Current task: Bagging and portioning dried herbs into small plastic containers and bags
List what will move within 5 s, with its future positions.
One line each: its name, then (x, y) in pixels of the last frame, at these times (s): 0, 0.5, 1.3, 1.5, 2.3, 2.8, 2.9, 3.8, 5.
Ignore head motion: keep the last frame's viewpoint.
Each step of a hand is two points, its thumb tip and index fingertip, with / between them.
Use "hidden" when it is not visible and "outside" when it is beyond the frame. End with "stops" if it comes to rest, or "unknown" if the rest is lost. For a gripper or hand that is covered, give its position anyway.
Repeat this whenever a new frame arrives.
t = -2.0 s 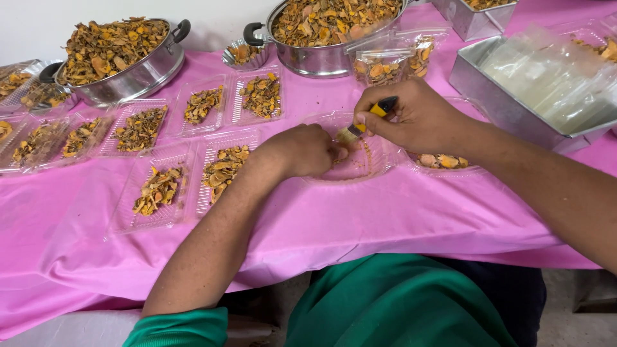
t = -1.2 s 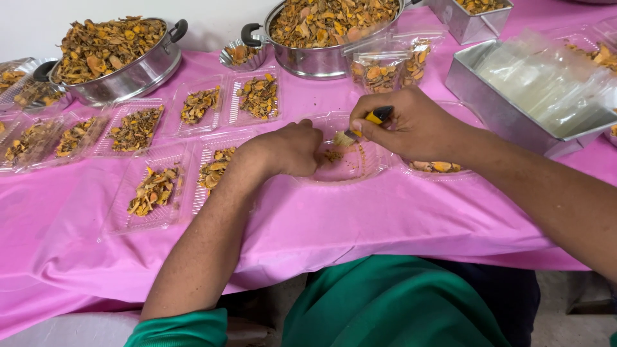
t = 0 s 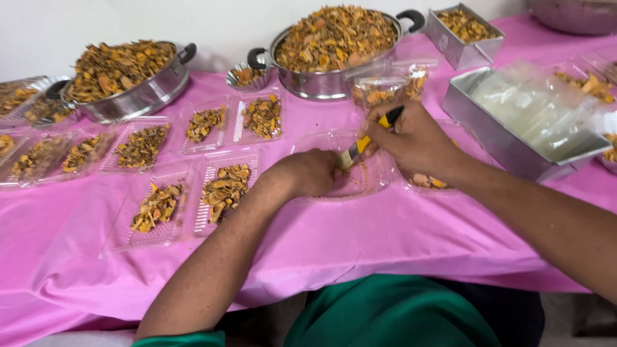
yellow and black paintbrush: (366, 141) (356, 140) (362, 161) (350, 172) (378, 203) (368, 183) (347, 175) (338, 166) (349, 171)
left hand: (339, 182)/(334, 175) (341, 181)/(335, 174) (339, 122)/(336, 141) (337, 121)/(333, 137) (430, 147)/(408, 146) (330, 119)/(321, 121) (322, 125)/(309, 128) (299, 155)/(314, 139) (304, 154)/(313, 137)
right hand: (363, 124)/(360, 134) (366, 122)/(361, 130) (398, 147)/(392, 151) (383, 162)/(377, 164) (377, 213)/(371, 200) (383, 196)/(372, 183) (366, 185)/(353, 172) (352, 164)/(343, 167) (371, 182)/(363, 172)

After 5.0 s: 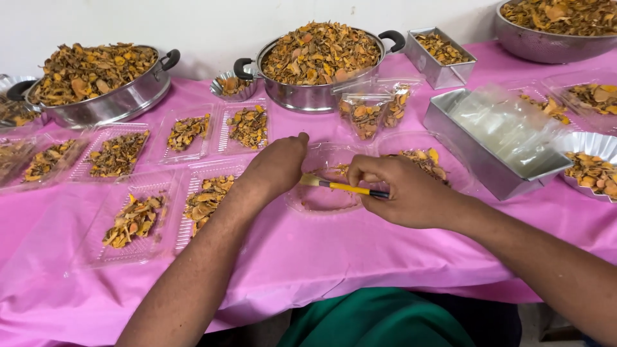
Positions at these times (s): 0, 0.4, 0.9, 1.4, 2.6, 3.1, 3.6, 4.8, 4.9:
yellow and black paintbrush: (344, 187) (327, 191) stops
small clear zip bag: hidden hidden hidden (496, 111) hidden (338, 95) (367, 90) (350, 143) (351, 143)
left hand: (291, 167)/(300, 150) (272, 156)/(284, 151) (335, 168)/(329, 171) (343, 133)/(337, 141) (326, 127)/(321, 139) (311, 86)/(291, 107) (327, 90)/(329, 141) (361, 141)/(340, 160) (358, 141)/(341, 161)
right hand: (361, 196)/(353, 186) (466, 124)/(464, 103) (484, 138)/(507, 115) (491, 121)/(506, 124) unknown

